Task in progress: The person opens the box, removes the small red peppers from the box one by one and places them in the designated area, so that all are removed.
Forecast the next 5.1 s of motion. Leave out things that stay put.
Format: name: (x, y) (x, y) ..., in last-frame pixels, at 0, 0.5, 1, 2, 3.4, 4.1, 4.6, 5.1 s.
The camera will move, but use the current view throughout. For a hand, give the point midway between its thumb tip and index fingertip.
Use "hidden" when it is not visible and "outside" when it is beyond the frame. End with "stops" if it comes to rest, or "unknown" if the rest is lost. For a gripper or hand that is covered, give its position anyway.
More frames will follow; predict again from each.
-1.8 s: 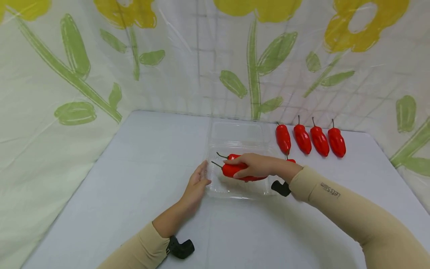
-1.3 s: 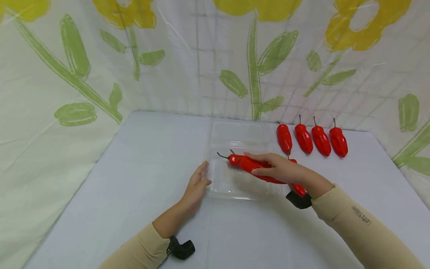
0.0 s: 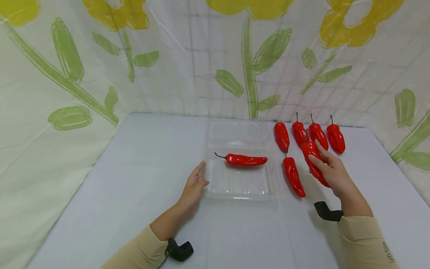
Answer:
red pepper: (315, 162) (322, 163) (317, 170) (314, 175) stops
right hand: (311, 147) (319, 151) (314, 158) (312, 165) (315, 162) (300, 140) (276, 137) (251, 142)

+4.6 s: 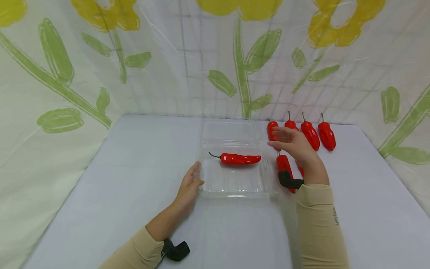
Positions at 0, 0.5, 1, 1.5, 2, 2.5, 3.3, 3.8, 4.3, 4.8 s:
red pepper: (240, 159) (240, 159) (240, 159) (239, 160) (238, 166) (237, 165) (255, 160) (279, 159) (310, 159) (330, 163)
right hand: (269, 136) (245, 141) (230, 152) (233, 158) (229, 163) (228, 162) (250, 156) (276, 153) (307, 151) (328, 154)

